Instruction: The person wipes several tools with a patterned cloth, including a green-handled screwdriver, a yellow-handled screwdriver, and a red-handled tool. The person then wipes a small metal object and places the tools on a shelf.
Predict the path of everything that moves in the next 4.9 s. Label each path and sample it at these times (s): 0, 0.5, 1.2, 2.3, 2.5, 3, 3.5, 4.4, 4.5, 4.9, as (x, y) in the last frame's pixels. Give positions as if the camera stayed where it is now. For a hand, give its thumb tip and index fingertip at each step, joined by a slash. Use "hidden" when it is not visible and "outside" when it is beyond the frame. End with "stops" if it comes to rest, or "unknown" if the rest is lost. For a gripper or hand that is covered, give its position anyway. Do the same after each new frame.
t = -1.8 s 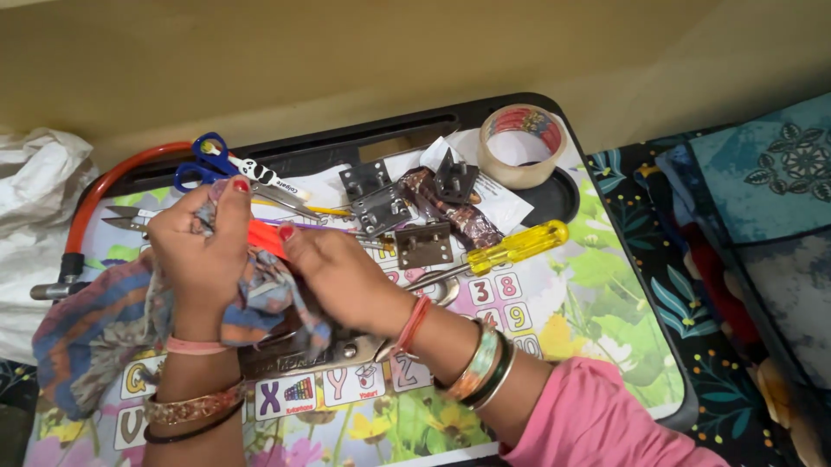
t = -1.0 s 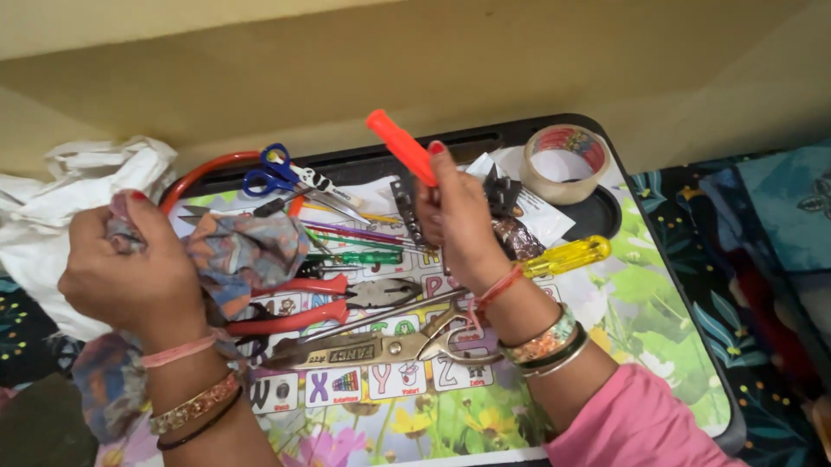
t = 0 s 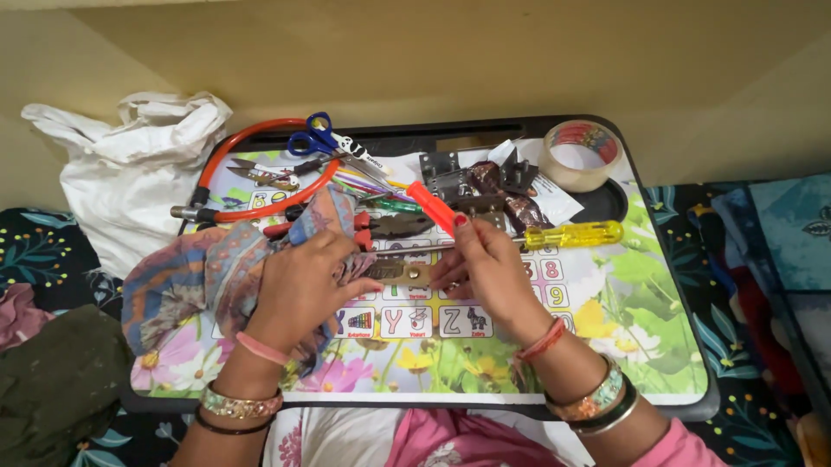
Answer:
patterned blue and pink cloth: (227, 279) (234, 288) (154, 271) (154, 271) (154, 271) (154, 271) (154, 275) (235, 263) (236, 258) (236, 253)
red screwdriver handle: (435, 209) (406, 188) (434, 142) (378, 199) (370, 210) stops
metal screwdriver shaft with black collar: (308, 166) (308, 166) (308, 166) (284, 156) (273, 141) (350, 181) (380, 197) (406, 179) (402, 181) (391, 186)
left hand: (379, 289)/(353, 252) (253, 203)/(223, 199) (260, 149)/(247, 155) (273, 168)/(270, 156) (260, 159)/(259, 141) (358, 198)/(364, 187) (256, 223)/(257, 197) (379, 181)/(393, 163) (394, 185)/(394, 163) (400, 180)/(360, 193)
right hand: (460, 219)/(448, 243) (433, 203)/(428, 226) (449, 161)/(448, 166) (414, 201)/(405, 182) (402, 214)/(393, 195) (381, 226)/(382, 203) (390, 222)/(395, 239) (407, 197)/(399, 214) (407, 200)/(400, 214) (403, 215)/(405, 216)

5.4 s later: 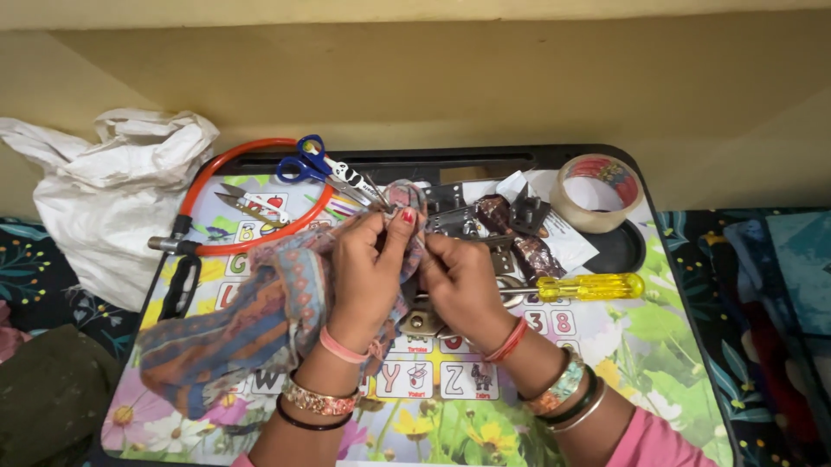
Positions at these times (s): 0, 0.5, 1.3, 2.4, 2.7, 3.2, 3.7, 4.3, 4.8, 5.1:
patterned blue and pink cloth: (266, 309) (274, 306) (270, 314) (247, 312) (250, 314) (253, 320) (262, 321) (282, 318) (281, 317) (283, 305)
left hand: (409, 215)/(409, 227) (400, 213)/(402, 237) (390, 214)/(402, 238) (410, 229)/(412, 228) (393, 208)/(404, 233) (385, 208)/(397, 220) (408, 233)/(415, 228) (398, 228)/(409, 229) (403, 223)/(409, 228) (395, 227)/(407, 227)
right hand: (423, 253)/(422, 268) (415, 273)/(419, 278) (413, 257)/(404, 270) (415, 256)/(408, 276) (412, 253)/(415, 281) (416, 246)/(407, 263) (423, 250)/(408, 243) (428, 252)/(432, 279) (418, 259)/(415, 257) (431, 249)/(437, 273)

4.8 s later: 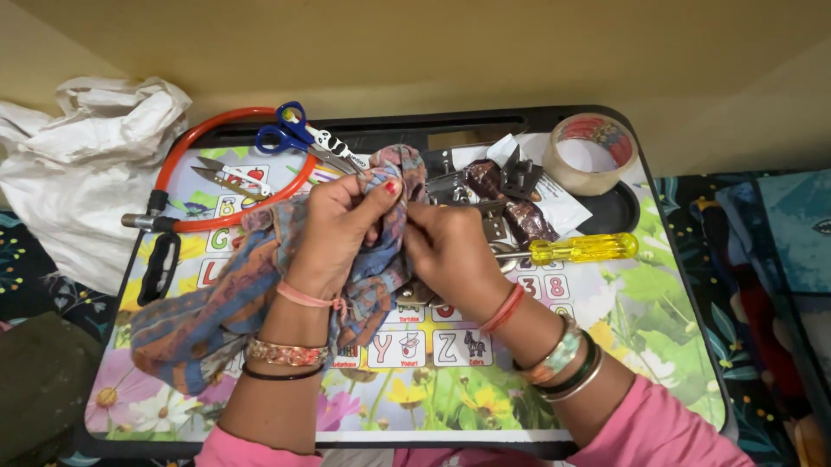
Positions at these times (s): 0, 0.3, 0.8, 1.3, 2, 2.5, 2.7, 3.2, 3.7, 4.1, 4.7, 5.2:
patterned blue and pink cloth: (260, 279) (262, 270) (260, 277) (257, 268) (267, 271) (266, 262) (262, 267) (269, 266) (262, 267) (261, 271) (259, 275) (326, 235)
metal screwdriver shaft with black collar: (397, 211) (401, 205) (407, 208) (395, 207) (395, 214) (403, 211) (405, 206) (398, 218) (399, 215) (405, 221) (396, 216) (424, 179)
left hand: (390, 189)/(396, 194) (381, 192)/(394, 193) (395, 194)/(397, 195) (367, 169)/(381, 182) (377, 163)/(381, 186) (374, 179)/(383, 176) (376, 182)/(381, 177) (379, 174)/(367, 188) (375, 180)/(370, 184) (376, 189)/(381, 183) (374, 180)/(380, 187) (295, 155)/(326, 152)
right hand: (406, 225)/(403, 223) (419, 214)/(426, 238) (406, 223)/(410, 219) (409, 212)/(403, 244) (397, 215)/(394, 230) (413, 213)/(402, 243) (420, 206)/(405, 237) (398, 213)/(397, 242) (393, 225)/(407, 215) (421, 208)/(405, 241) (398, 215)/(392, 242) (441, 179)/(407, 199)

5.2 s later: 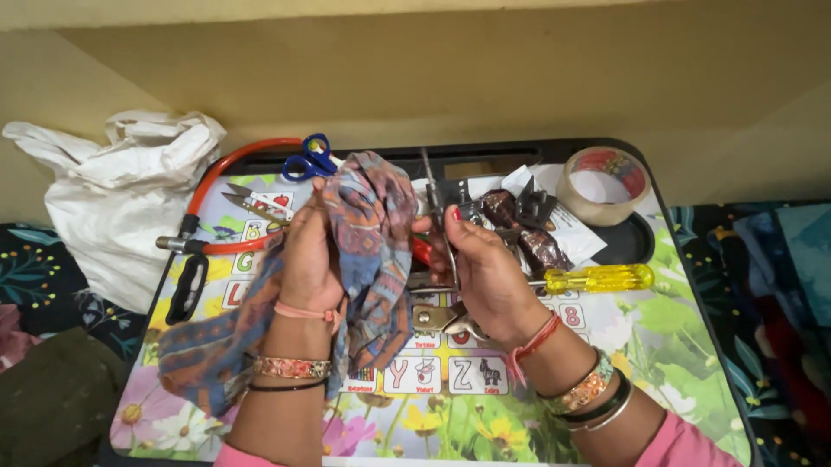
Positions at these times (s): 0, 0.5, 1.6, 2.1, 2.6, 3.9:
patterned blue and pink cloth: (344, 266) (348, 269) (292, 302) (284, 300) (280, 303) (281, 307)
metal screwdriver shaft with black collar: (438, 214) (455, 214) (436, 212) (416, 251) (403, 237) (407, 250)
left hand: (318, 191)/(347, 188) (321, 192)/(348, 192) (356, 201)/(374, 209) (396, 231)/(403, 226) (369, 208)/(380, 217) (391, 212)/(400, 216)
right hand: (454, 214)/(421, 232) (427, 241)/(423, 227) (465, 213)/(442, 210) (426, 257)/(420, 274) (414, 255)/(421, 237) (409, 246)/(395, 265)

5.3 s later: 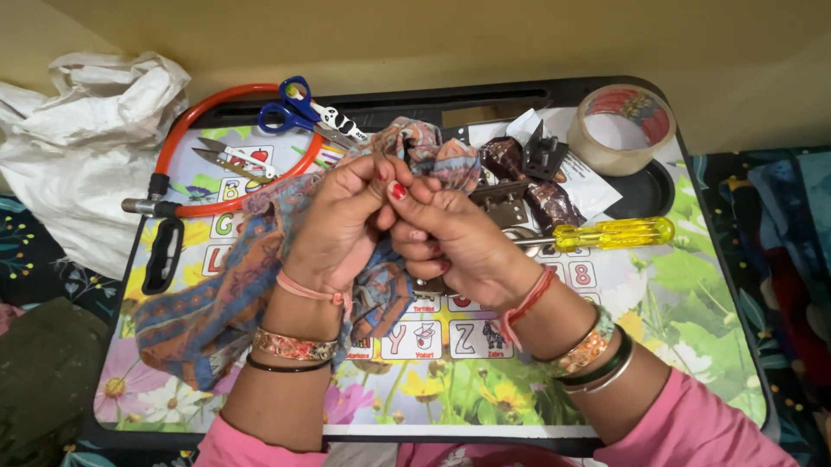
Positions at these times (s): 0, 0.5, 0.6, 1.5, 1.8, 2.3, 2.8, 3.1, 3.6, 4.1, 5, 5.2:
metal screwdriver shaft with black collar: (395, 195) hidden hidden hidden hidden (368, 195) (381, 196) (385, 202) (381, 195) (371, 199) (378, 205) (375, 196)
left hand: (391, 174)/(397, 181) (392, 198)/(388, 186) (393, 187)/(392, 183) (375, 173)/(374, 177) (373, 172)/(368, 179) (317, 141)/(344, 142) (338, 147)/(345, 152) (357, 157)/(359, 164) (331, 140)/(350, 146) (363, 162)/(372, 181) (376, 177)/(374, 196) (367, 168)/(377, 184)
right hand: (399, 191)/(395, 222) (390, 206)/(413, 220) (388, 196)/(378, 228) (376, 200)/(385, 229) (374, 204)/(381, 234) (389, 211)/(374, 216) (389, 221)/(389, 203) (390, 222)/(387, 212) (384, 222)/(386, 199) (390, 215)/(378, 208) (389, 229)/(382, 229) (377, 222)/(375, 217)

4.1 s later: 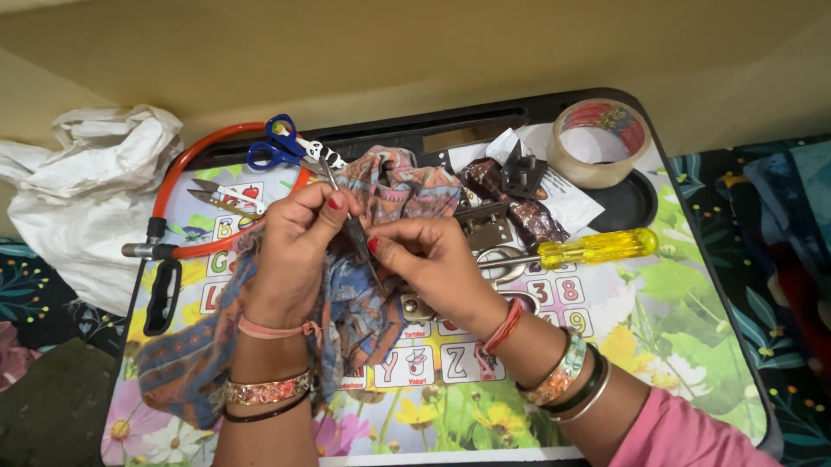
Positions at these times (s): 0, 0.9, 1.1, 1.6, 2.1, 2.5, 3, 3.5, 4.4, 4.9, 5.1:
patterned blue and pink cloth: (331, 292) (331, 292) (331, 292) (331, 292) (331, 292) (331, 292) (331, 292) (331, 292) (334, 287) (349, 278) (356, 289)
metal screwdriver shaft with black collar: (355, 231) (362, 236) (357, 228) (364, 215) (362, 229) (365, 215) (376, 242) (376, 244) (363, 203) (366, 200) (364, 223)
left hand: (342, 197)/(354, 214) (357, 210)/(357, 228) (345, 203)/(358, 216) (352, 192)/(362, 204) (351, 188)/(358, 203) (349, 184)/(366, 190) (356, 202)/(355, 200) (355, 202)/(350, 201) (311, 212)/(300, 209) (281, 191)/(310, 186) (351, 207)/(340, 190)
right hand: (374, 245)/(363, 238) (375, 257)/(368, 258) (361, 253)/(360, 247) (376, 229)/(367, 251) (363, 237)/(373, 241) (374, 230)/(373, 213) (363, 243)/(368, 237) (363, 246)/(370, 247) (385, 225)/(365, 242) (387, 220)/(366, 234) (375, 228)/(361, 236)

